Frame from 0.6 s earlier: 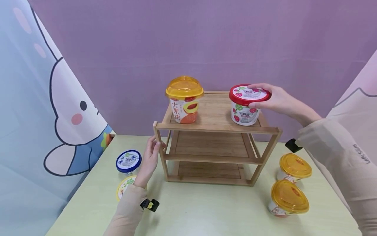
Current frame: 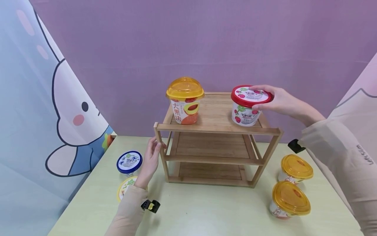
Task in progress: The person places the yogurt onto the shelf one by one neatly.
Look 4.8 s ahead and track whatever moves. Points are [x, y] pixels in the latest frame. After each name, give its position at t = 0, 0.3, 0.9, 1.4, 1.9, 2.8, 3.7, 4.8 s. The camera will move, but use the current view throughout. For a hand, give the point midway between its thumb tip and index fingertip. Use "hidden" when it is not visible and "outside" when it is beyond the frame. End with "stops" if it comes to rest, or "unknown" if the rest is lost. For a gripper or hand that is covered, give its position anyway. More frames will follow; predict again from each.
right hand: [251, 97] [251, 97] [259, 94] [276, 97] [290, 121] [290, 166] [287, 189] [283, 197]

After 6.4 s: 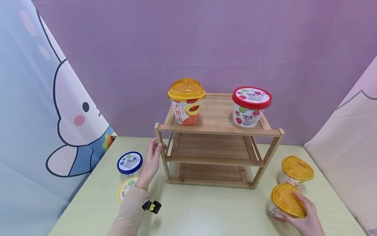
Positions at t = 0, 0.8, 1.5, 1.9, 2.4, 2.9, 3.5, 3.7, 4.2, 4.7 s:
peach yogurt cup with orange lid: [286, 203] [285, 202] [275, 197] [268, 192] [253, 182] [234, 172] [217, 162] [210, 159] [199, 154] [195, 152]
right hand: [286, 202] [285, 202] [275, 200] [267, 195] [251, 185] [232, 174] [215, 162] [208, 158] [197, 151] [193, 147]

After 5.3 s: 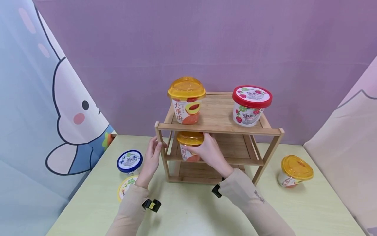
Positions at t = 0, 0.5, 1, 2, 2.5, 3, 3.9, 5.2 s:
right hand: [187, 136] [185, 131] [185, 130] [186, 132] [195, 136] [206, 144] [237, 161] [279, 176]

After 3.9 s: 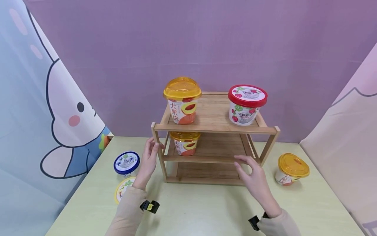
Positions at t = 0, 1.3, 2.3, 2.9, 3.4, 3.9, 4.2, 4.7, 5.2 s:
right hand: [234, 161] [275, 174] [292, 166] [290, 165] [287, 166] [284, 166] [284, 167] [284, 166] [288, 166]

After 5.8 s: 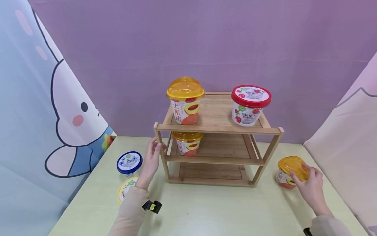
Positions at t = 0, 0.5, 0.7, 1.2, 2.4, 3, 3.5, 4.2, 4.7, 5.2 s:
peach yogurt cup with orange lid: [290, 172] [290, 172] [289, 172] [290, 173] [290, 173] [294, 171] [295, 170] [298, 170] [296, 172] [285, 171]
right hand: [298, 168] [294, 168] [294, 168] [293, 169] [292, 169] [295, 168] [297, 167] [299, 168] [298, 170] [286, 171]

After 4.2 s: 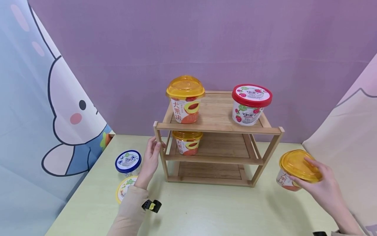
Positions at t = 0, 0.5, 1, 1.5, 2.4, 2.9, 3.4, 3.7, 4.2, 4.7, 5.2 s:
peach yogurt cup with orange lid: [297, 170] [296, 173] [285, 171] [268, 165] [251, 154] [246, 149] [244, 146] stops
right hand: [299, 168] [298, 170] [286, 171] [267, 165] [251, 149] [246, 142] [244, 135] stops

